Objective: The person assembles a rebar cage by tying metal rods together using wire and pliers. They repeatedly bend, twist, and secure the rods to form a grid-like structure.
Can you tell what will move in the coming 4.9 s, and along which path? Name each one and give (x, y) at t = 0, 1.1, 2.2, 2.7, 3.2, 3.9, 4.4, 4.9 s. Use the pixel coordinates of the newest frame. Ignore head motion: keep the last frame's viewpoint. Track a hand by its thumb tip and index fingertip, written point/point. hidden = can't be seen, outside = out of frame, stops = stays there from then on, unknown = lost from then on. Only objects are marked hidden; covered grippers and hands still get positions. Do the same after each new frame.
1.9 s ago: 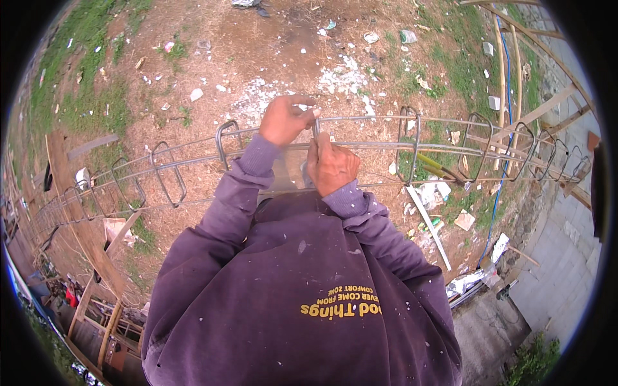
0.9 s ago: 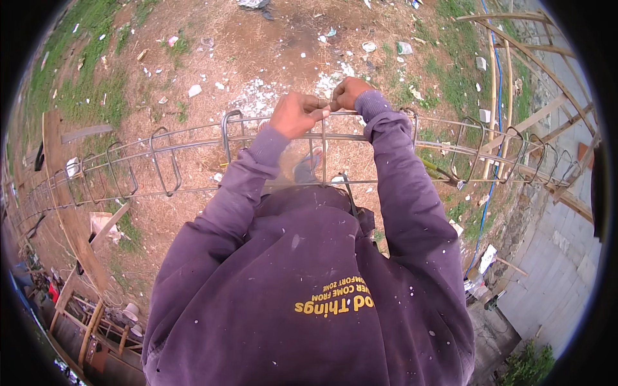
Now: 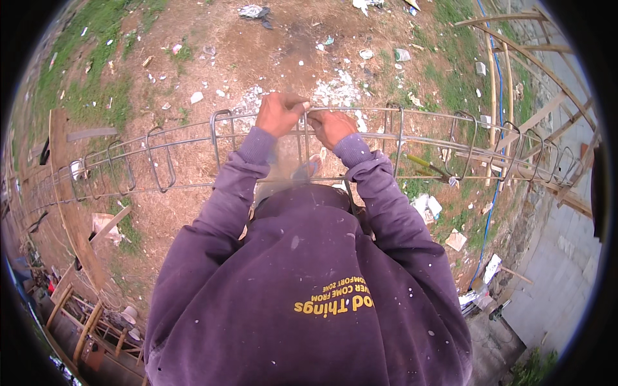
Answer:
pliers with yellow-green handles: (431, 171) hidden (440, 173) (514, 191) (361, 62) (329, 63) (324, 53) (327, 48)
short piece of tie wire: (308, 110) (318, 87) (392, 104) (392, 104) (303, 104) stops
thin tie wire strands: hidden hidden (247, 94) (253, 79) hidden hidden hidden hidden
left hand: (306, 105)/(304, 101) (308, 102)/(304, 97) (282, 89)/(283, 93) (285, 91)/(285, 88) (295, 117)/(301, 100) (303, 116)/(300, 102) (302, 116)/(298, 98) outside/(321, 4)
right hand: (310, 121)/(309, 117) (333, 81)/(343, 80) (453, 186)/(456, 181) (504, 198)/(513, 174) (351, 56)/(352, 39) (321, 61)/(323, 43) (325, 35)/(310, 53) (295, 49)/(302, 51)

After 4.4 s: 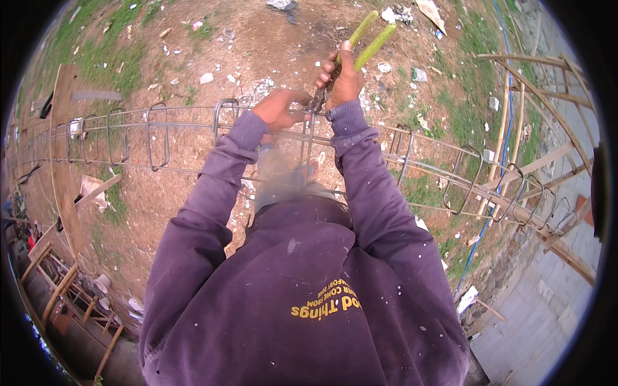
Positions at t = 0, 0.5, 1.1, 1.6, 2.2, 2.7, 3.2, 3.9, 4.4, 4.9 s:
pliers with yellow-green handles: (346, 60) (351, 56) (346, 65) (348, 138) (338, 30) (341, 53) (341, 29) (348, 59) (406, 190) (421, 153)
left hand: (310, 120)/(309, 100) outside/(354, 9) (407, 57)/(390, 50) (389, 122)/(369, 112) (395, 36)/(367, 30) (385, 39)/(362, 36) (382, 15)/(348, 22) (382, 2)/(382, 32) (227, 81)/(281, 139) (117, 169)/(158, 184)
right hand: (351, 42)/(331, 57) (317, 50)/(324, 54) (303, 71)/(306, 59) (302, 117)/(316, 97) (294, 62)/(319, 46) (294, 66)/(307, 49) (297, 60)/(312, 44) (308, 68)/(311, 62) (431, 188)/(417, 144) (410, 148)/(440, 137)

